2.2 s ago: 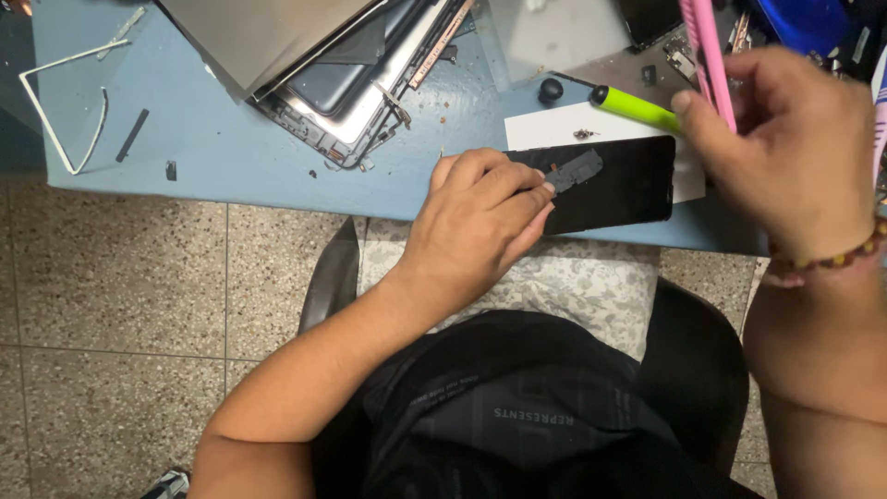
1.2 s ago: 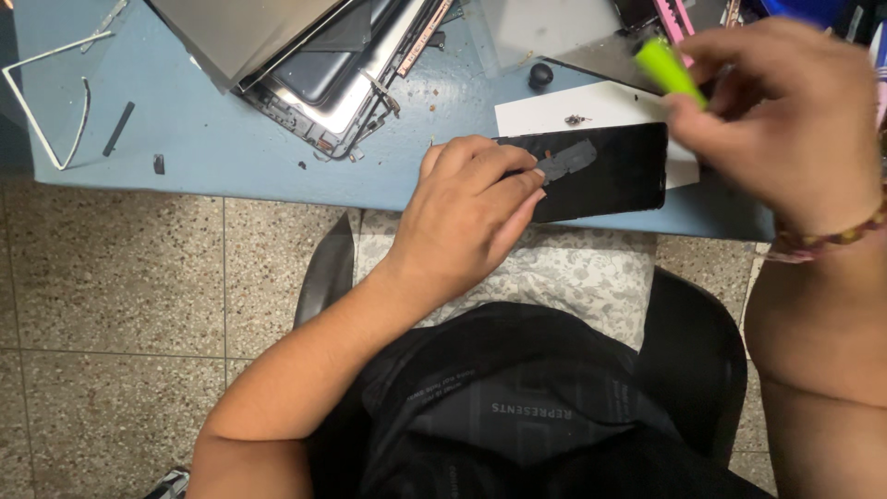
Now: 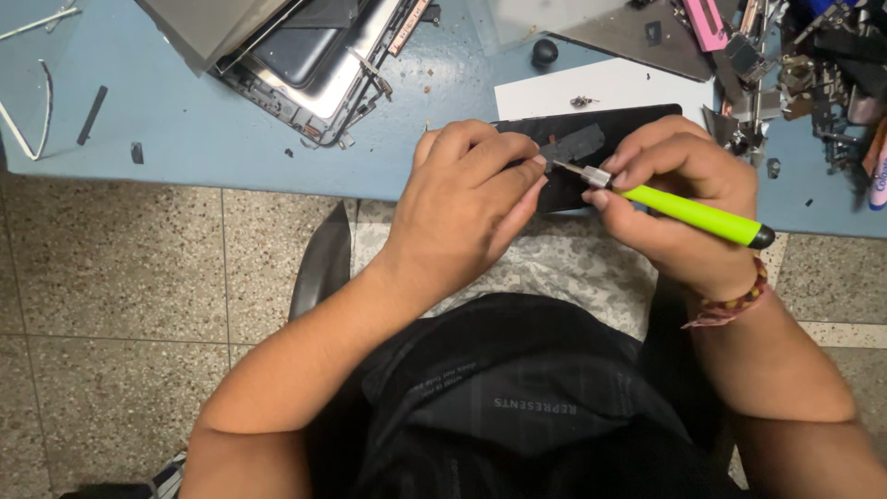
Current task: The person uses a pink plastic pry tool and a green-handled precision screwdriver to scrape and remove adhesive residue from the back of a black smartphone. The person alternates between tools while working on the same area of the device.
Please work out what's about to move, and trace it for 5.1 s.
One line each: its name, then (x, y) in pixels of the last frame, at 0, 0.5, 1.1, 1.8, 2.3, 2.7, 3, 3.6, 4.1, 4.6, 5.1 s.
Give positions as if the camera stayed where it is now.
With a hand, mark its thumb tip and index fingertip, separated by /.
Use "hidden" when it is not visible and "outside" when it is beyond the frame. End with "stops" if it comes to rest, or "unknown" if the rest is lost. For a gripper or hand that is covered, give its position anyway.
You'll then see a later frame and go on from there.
green-handled precision screwdriver: (676, 207) (684, 198) (658, 227) (696, 177) (696, 175) (682, 203) (661, 230) (687, 200) (661, 226) (661, 227) (686, 213)
right hand: (607, 195)/(627, 183) (604, 186)/(628, 184) (586, 188)/(618, 190) (617, 170)/(636, 172) (613, 170)/(635, 171) (598, 180)/(628, 185) (586, 197)/(622, 196) (603, 178)/(632, 183) (588, 187)/(623, 193) (595, 182)/(627, 191) (610, 178)/(641, 182)

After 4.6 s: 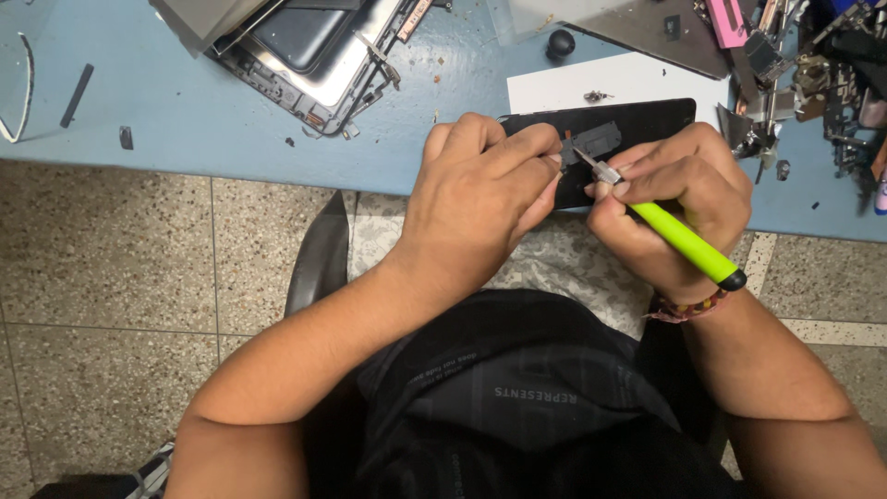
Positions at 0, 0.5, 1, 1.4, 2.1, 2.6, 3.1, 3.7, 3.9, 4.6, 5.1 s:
green-handled precision screwdriver: (665, 226) (691, 214) (677, 218) (693, 210) (603, 218) (719, 205) (685, 214) (673, 208) (687, 215) (689, 208) (685, 216)
left hand: (556, 192)/(554, 169) (555, 192)/(554, 168) (552, 192)/(556, 164) (553, 190)/(557, 163) (554, 188)/(558, 160) (553, 185)/(554, 161) (547, 191)/(561, 159) (548, 195)/(565, 161) (548, 193)/(565, 161) (550, 194)/(575, 152) (553, 192)/(573, 151)
right hand: (600, 179)/(633, 189) (616, 175)/(648, 181) (607, 177)/(638, 183) (631, 162)/(637, 152) (585, 155)/(589, 140) (685, 133)/(685, 135) (601, 180)/(627, 173) (592, 177)/(616, 170) (602, 174)/(629, 170) (606, 169)/(634, 177) (607, 167)/(635, 175)

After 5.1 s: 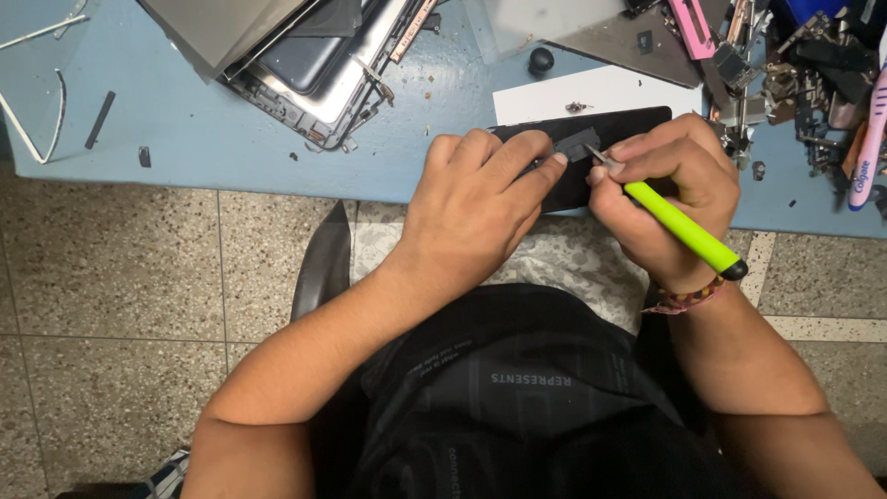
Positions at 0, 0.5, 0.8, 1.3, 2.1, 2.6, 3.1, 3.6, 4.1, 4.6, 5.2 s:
green-handled precision screwdriver: (671, 216) (656, 224) (646, 238) (675, 221) (639, 215) (630, 220) (655, 212) (750, 159) outside (611, 12) (610, 33)
left hand: (544, 196)/(561, 156) (537, 192)/(552, 154) (537, 195)/(551, 168) (500, 173)/(528, 137) (538, 193)/(542, 130) (537, 188)/(542, 130) (534, 191)/(538, 123) (532, 193)/(537, 124) (532, 192)/(538, 128) stops
right hand: (596, 171)/(622, 178) (583, 194)/(607, 186) (569, 214)/(593, 200) (600, 187)/(625, 182) (574, 196)/(595, 184) (568, 196)/(586, 185) (587, 194)/(608, 177) (686, 138)/(711, 121) (690, 41)/(688, 49) (597, 63)/(636, 25) (608, 82)/(639, 46)

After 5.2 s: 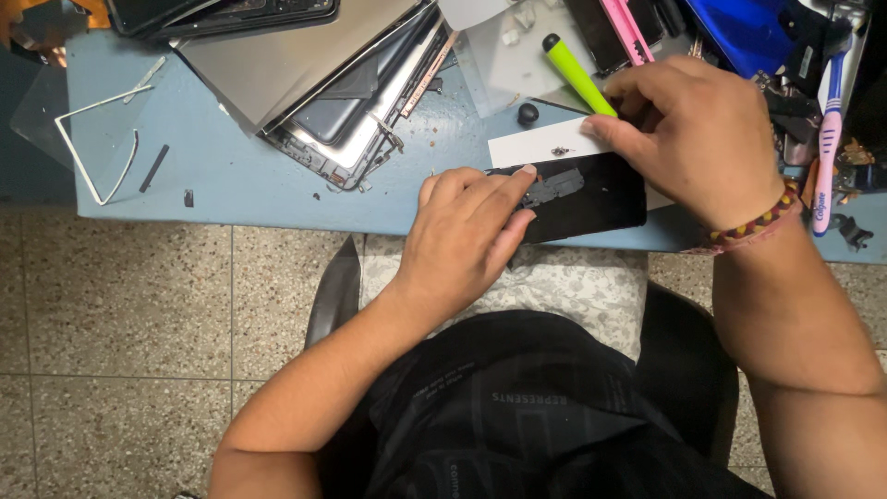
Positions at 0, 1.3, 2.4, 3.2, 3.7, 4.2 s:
green-handled precision screwdriver: (588, 87) (569, 113) (576, 116) stops
right hand: (590, 127)/(615, 97) (581, 129)/(598, 110) (617, 208)/(627, 199) (619, 207)/(628, 202) stops

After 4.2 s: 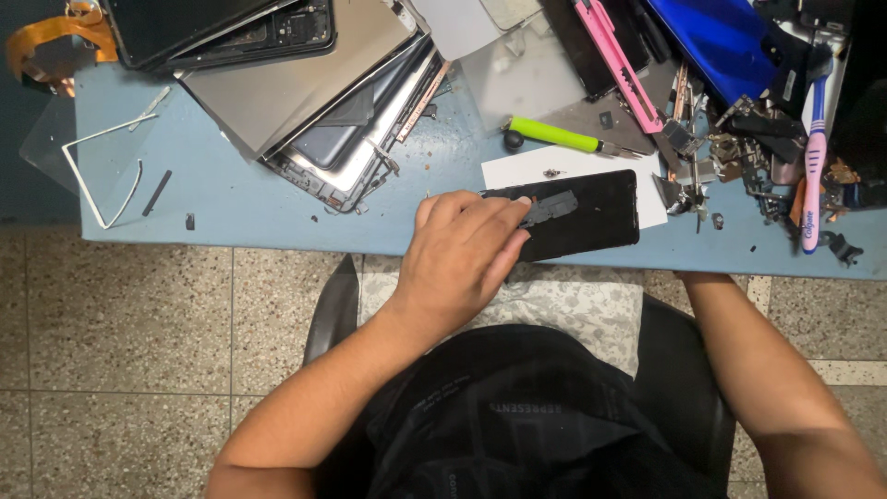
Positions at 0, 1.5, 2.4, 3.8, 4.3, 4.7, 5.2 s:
pink utility knife: (617, 61) (617, 61) (658, 69) (651, 282) (672, 244) (633, 303) (641, 291)
right hand: (620, 216)/(629, 216) (643, 251)/(635, 219) (684, 125)/(689, 91) (559, 255)/(574, 247) (572, 245)/(584, 233) (572, 267)/(574, 259) (557, 253)/(569, 248)

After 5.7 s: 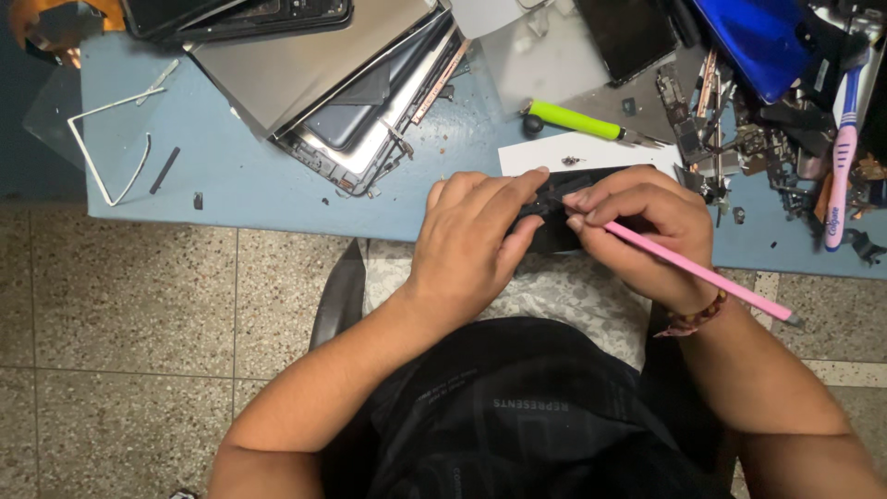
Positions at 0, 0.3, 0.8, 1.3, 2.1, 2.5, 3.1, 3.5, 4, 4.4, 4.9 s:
pink utility knife: (689, 265) (718, 248) (736, 304) (723, 306) (753, 249) (749, 259) (677, 277) (681, 382) (672, 275) hidden hidden
small grey plastic phone component: (553, 198) (558, 195) (576, 218) (581, 245) (585, 205) (587, 210) (568, 205) stops
left hand: (536, 227)/(541, 172) (532, 225)/(541, 170) (541, 252)/(553, 239) (544, 273)/(556, 271) (550, 237)/(547, 188) (547, 248)/(548, 220) (535, 243)/(535, 224) (534, 240)/(533, 216) stops
right hand: (579, 225)/(592, 222) (593, 215)/(614, 203) (654, 236)/(673, 216) (640, 250)/(664, 231) (644, 183)/(652, 189) (630, 185)/(641, 191) (603, 194)/(620, 195) (568, 325)/(581, 290) (603, 224)/(620, 205) (587, 172)/(604, 156) (605, 155)/(619, 147)

